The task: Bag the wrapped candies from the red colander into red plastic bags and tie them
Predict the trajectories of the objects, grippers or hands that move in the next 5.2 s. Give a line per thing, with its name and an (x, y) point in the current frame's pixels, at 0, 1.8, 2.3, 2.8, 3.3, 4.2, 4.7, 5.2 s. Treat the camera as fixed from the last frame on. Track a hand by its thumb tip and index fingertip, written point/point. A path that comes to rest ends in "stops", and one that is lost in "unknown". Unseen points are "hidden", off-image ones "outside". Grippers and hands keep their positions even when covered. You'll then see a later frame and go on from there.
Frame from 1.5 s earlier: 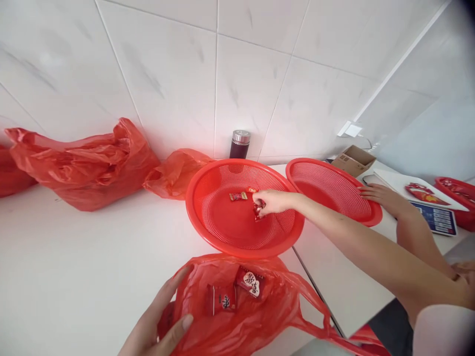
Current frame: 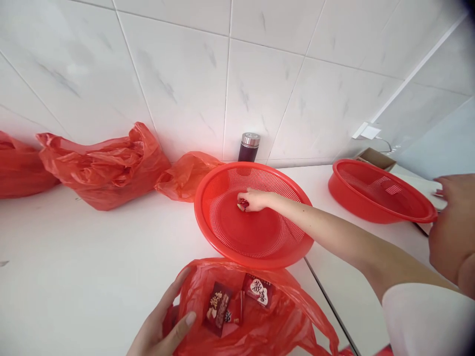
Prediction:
red plastic bag: (241, 311) outside hidden hidden outside outside (154, 311) (148, 337)
red wrapped candy: (217, 307) outside hidden hidden hidden hidden hidden hidden
small red and gold wrapped candy: (243, 203) (253, 347) hidden hidden hidden hidden hidden hidden
right hand: (247, 214)/(241, 207) (356, 347)/(351, 353) unknown

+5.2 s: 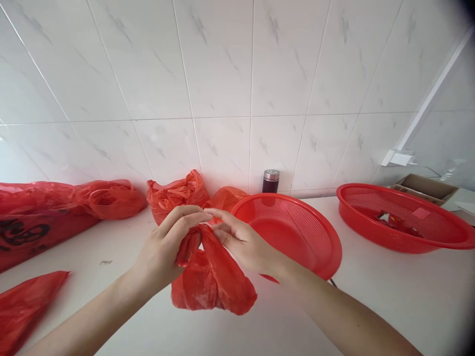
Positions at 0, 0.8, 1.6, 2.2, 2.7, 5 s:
red plastic bag: (213, 277) (221, 295) (212, 350) (218, 335) (207, 342) (57, 320)
red plastic bag: (28, 307) (28, 307) (28, 307) (28, 307) (28, 307) outside
left hand: (188, 236)/(212, 219) (160, 271)/(181, 275) (203, 295)/(219, 289) (200, 289)/(214, 293) (185, 263)/(185, 292) outside
right hand: (215, 233)/(203, 211) (269, 247)/(267, 251) (235, 321)/(245, 319) (246, 314)/(248, 320) outside unknown

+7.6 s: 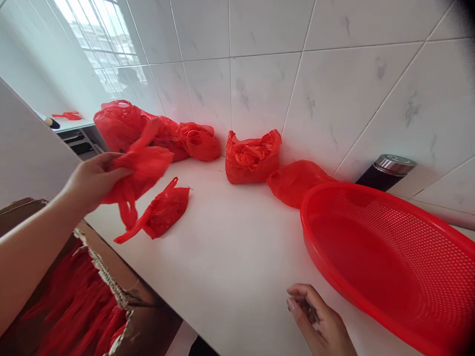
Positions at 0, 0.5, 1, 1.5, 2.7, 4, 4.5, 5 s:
red plastic bag: (140, 173) (237, 274) (233, 269) (237, 261) (216, 240) (138, 211) (138, 214) (138, 217)
left hand: (133, 168)/(129, 158) (226, 278)/(242, 262) (194, 292)/(237, 265) (189, 260)/(195, 265) (209, 230)/(207, 229) (128, 220)/(137, 204) unknown
right hand: (292, 298)/(290, 300) (263, 267)/(259, 265) (250, 244)/(258, 254) (266, 217)/(266, 237) (262, 211)/(264, 200) (242, 237)/(240, 235) stops

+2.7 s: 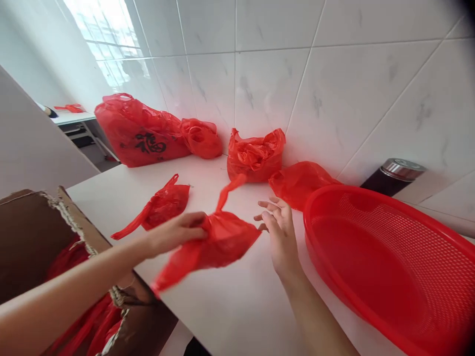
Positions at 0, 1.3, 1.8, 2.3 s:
red plastic bag: (215, 240) (137, 207) (137, 210) (137, 213)
left hand: (208, 230)/(206, 229) (127, 215)/(136, 200) unknown
right hand: (264, 212)/(266, 201) (242, 237)/(240, 235) stops

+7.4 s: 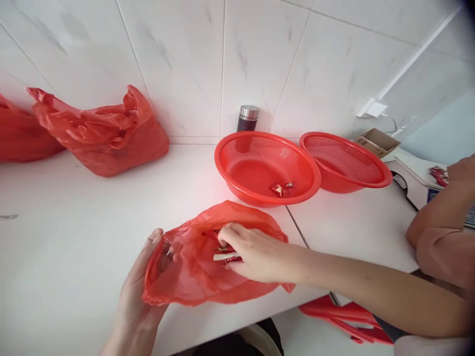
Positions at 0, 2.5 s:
handful of wrapped candies: (225, 254) (207, 253)
right hand: (230, 268)/(227, 253) (229, 232)/(198, 233)

